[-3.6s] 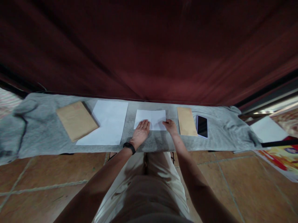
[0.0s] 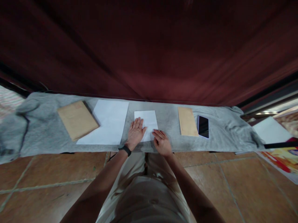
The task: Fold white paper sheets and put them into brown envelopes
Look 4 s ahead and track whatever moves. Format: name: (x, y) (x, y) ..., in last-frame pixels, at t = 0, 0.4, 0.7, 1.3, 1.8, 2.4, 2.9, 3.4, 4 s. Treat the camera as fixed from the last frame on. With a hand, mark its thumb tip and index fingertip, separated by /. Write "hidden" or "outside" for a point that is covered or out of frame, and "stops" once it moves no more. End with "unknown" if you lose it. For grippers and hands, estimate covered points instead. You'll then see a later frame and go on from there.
left hand: (146, 128)/(143, 120) (143, 126)/(140, 118) (145, 124)/(142, 117) (144, 144)/(146, 136) (141, 142)/(147, 137) (139, 144)/(144, 138) stops
right hand: (155, 140)/(150, 134) (155, 140)/(150, 134) (155, 139)/(151, 134) (155, 139)/(151, 134) (155, 139)/(151, 134) (154, 141)/(150, 138) (154, 139)/(149, 134) (142, 135)/(139, 131) (139, 125)/(136, 120)

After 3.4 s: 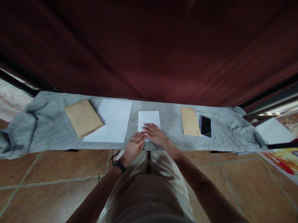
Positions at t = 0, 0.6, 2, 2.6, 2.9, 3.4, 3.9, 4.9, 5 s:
folded white paper sheet: (149, 125) (149, 126) (150, 125) (150, 127) (155, 120) (151, 127) stops
left hand: (142, 142)/(148, 137) (143, 143)/(148, 137) (144, 141)/(149, 136) (148, 137)/(153, 133) (145, 126)/(146, 126) (140, 130)/(140, 129) (140, 131)/(135, 126) (153, 131)/(152, 123) (151, 130)/(149, 122)
right hand: (145, 134)/(142, 129) (142, 124)/(139, 120) (159, 125)/(159, 119) (161, 134)/(155, 129) (177, 127)/(184, 115) (155, 137)/(153, 129) (149, 137)/(148, 130) (153, 137)/(152, 130) (153, 137)/(152, 130)

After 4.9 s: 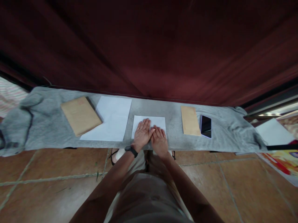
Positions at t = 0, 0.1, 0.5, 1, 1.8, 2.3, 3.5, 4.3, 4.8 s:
left hand: (153, 130)/(151, 121) (150, 129)/(149, 121) (143, 130)/(141, 121) (142, 130)/(141, 121) (143, 130)/(141, 121) (155, 133)/(155, 125) (153, 135)/(155, 126) (148, 133)/(146, 123) (152, 130)/(150, 122)
right hand: (153, 136)/(152, 129) (152, 136)/(152, 129) (155, 134)/(155, 126) (146, 129)/(146, 122) (160, 130)/(161, 123) (161, 131)/(162, 123) (155, 134)/(154, 126) (158, 135)/(158, 127) (158, 135)/(159, 127)

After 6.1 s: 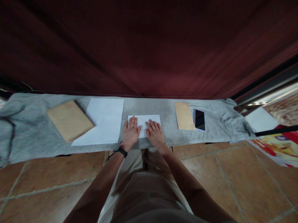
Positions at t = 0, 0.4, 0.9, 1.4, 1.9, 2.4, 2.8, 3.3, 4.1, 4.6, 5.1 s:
folded white paper sheet: (144, 126) (144, 126) (144, 126) (144, 125) (144, 125) (144, 126) (143, 127) (146, 127) (149, 117) (147, 124) (148, 125)
left hand: (140, 127)/(137, 118) (138, 127)/(133, 119) (148, 129)/(146, 120) (147, 122)/(145, 115) (146, 120)/(145, 114) (145, 119)/(145, 115) (145, 119)/(143, 118) (145, 118)/(142, 118) (135, 118)/(140, 118) (136, 138)/(144, 131) (139, 141)/(144, 139)
right hand: (147, 130)/(146, 123) (153, 131)/(153, 123) (153, 131)/(153, 123) (153, 131)/(154, 124) (160, 133)/(160, 126) (162, 134)/(162, 127) (162, 134)/(162, 127) (162, 132)/(162, 126) (163, 128)/(158, 126) (157, 138)/(153, 136) (157, 141)/(152, 137)

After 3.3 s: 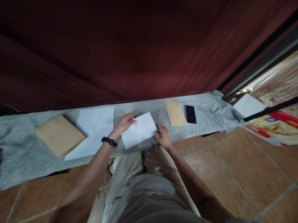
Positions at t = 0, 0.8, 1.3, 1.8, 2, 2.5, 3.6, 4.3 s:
folded white paper sheet: (139, 130) (139, 120) (140, 127) (141, 128) (141, 129) (140, 127) (141, 124) (141, 122)
left hand: (136, 121)/(133, 122) (126, 123)/(131, 122) (130, 143)/(137, 135) (134, 145)/(139, 142) (134, 145)/(138, 143) (132, 136)/(132, 135) (132, 125)/(131, 125) (132, 121)/(130, 122)
right hand: (155, 132)/(155, 126) (155, 128)/(150, 127) (152, 139)/(148, 138) (152, 142)/(146, 139) (151, 141)/(147, 140) (151, 133)/(151, 136) (150, 124)/(152, 125) (149, 120)/(152, 120)

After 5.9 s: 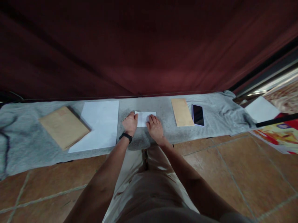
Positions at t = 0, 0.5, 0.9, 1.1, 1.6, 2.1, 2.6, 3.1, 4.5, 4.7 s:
left hand: (136, 115)/(134, 117) (136, 115)/(134, 116) (135, 116)/(133, 114) (141, 118)/(141, 115) (149, 127)/(145, 119) (147, 129)/(146, 120) (145, 129)/(145, 121) (145, 128)/(144, 119) unknown
right hand: (148, 124)/(149, 117) (148, 124)/(149, 117) (148, 124)/(149, 117) (149, 124)/(149, 117) (149, 125)/(149, 117) (154, 124)/(155, 117) (145, 122)/(145, 116) (148, 121)/(149, 115) (155, 122)/(155, 115) (157, 122)/(157, 115)

